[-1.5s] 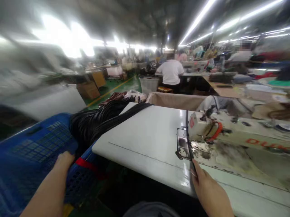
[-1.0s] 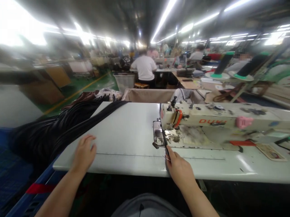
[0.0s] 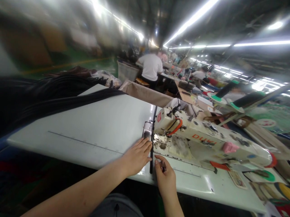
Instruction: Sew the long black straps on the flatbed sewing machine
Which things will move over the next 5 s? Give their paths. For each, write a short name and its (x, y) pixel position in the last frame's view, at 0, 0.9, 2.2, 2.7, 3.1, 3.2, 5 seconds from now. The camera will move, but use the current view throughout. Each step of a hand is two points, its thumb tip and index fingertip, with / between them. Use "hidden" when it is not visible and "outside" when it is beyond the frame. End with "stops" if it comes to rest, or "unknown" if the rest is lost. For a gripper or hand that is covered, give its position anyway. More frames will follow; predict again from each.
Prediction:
long black strap: (152, 148) (152, 135) (145, 116) (143, 113) (137, 118) (137, 117) (141, 157)
small metal thread snips: (162, 165) (162, 167) (163, 171) (163, 172) (163, 173) (163, 173) hidden
left hand: (153, 158)/(153, 145) (151, 152)/(152, 142) (152, 132)/(154, 129) (148, 133)/(149, 133) (146, 137)/(147, 137) (146, 137)/(147, 137) (144, 154)/(145, 149)
right hand: (156, 159)/(154, 157) (156, 160)/(153, 161) (159, 164)/(155, 164) stops

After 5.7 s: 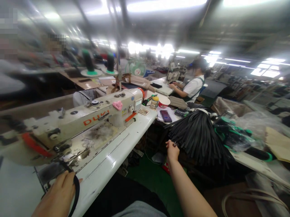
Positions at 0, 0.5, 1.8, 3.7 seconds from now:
long black strap: (77, 184) (77, 182) (83, 186) (56, 160)
long black strap: (170, 139) (166, 142) (147, 144) (115, 151)
small metal thread snips: (174, 145) (167, 145) (151, 143) (125, 161)
left hand: (76, 179)/(75, 174) (76, 179)/(77, 173) (76, 180)/(78, 171) (73, 181)/(79, 168)
right hand: (168, 138)/(166, 144) (161, 141)/(161, 144) (144, 140)/(145, 143) (116, 167)/(116, 163)

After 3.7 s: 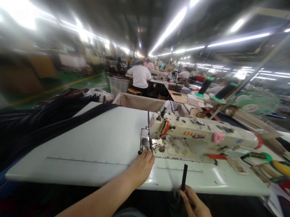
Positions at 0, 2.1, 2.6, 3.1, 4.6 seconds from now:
long black strap: (150, 140) (148, 126) (148, 125) hidden (113, 132)
long black strap: (184, 177) (151, 151) (151, 149) (152, 150) (152, 152)
small metal thread snips: (190, 201) (155, 163) (155, 161) (157, 161) (132, 152)
left hand: (149, 162)/(154, 157) (151, 133)/(151, 125) (150, 131)/(152, 127) unknown
right hand: (181, 193)/(177, 187) (153, 163)/(152, 155) (153, 160)/(152, 153) (156, 160)/(155, 154) (133, 148)/(131, 158)

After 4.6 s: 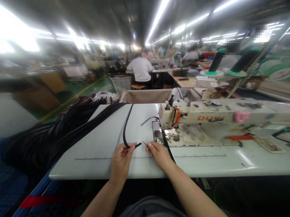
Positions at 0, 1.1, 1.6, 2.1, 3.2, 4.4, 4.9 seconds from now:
long black strap: (125, 130) (75, 132) (50, 160) (56, 150) hidden hidden hidden
long black strap: (166, 143) (164, 136) (163, 134) (163, 133) (167, 144) (162, 133) (162, 131)
small metal thread snips: (147, 145) (170, 158) (171, 156) (171, 156) (169, 159) (179, 161) (179, 162)
left hand: (134, 146)/(132, 145) (45, 152)/(49, 149) (9, 195)/(12, 197) (21, 187)/(20, 189) (164, 152)/(167, 144) (164, 148)/(165, 140) (163, 143)/(164, 137)
right hand: (147, 142)/(147, 151) (171, 154)/(168, 145) (169, 154)/(167, 144) (170, 154)/(168, 145) (170, 158)/(168, 146) (176, 156)/(172, 154) (176, 157)/(172, 155)

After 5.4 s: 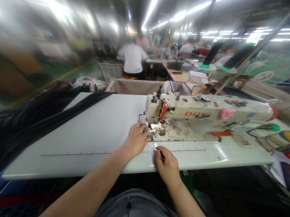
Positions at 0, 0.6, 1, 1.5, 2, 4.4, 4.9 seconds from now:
long black strap: (148, 124) (143, 106) (135, 105) (131, 110) (132, 116) hidden hidden
small metal thread snips: (161, 156) (161, 157) (161, 158) (160, 157) (160, 157) (210, 215) (205, 209)
left hand: (148, 137)/(149, 130) (149, 121)/(151, 119) (145, 124)/(147, 123) (143, 127)/(145, 127) (148, 135)/(149, 135) unknown
right hand: (159, 151)/(156, 150) (160, 153)/(156, 151) (160, 153)/(156, 151) (159, 153)/(156, 152) (159, 153)/(156, 152) (213, 201)/(207, 208) (203, 196)/(204, 204)

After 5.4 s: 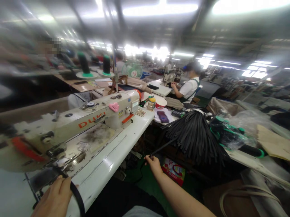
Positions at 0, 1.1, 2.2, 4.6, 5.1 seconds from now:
long black strap: (76, 193) (84, 187) (50, 165) hidden (29, 148)
long black strap: (156, 151) (108, 154) (96, 158) (64, 175) (63, 174)
small metal thread snips: (151, 157) (120, 165) (111, 161) (83, 182) (81, 180)
left hand: (70, 182)/(74, 178) (62, 188)/(73, 173) (69, 182)/(73, 173) unknown
right hand: (147, 151)/(148, 157) (109, 170)/(111, 162) (96, 167)/(103, 158) (76, 186)/(72, 179) (77, 183)/(71, 176)

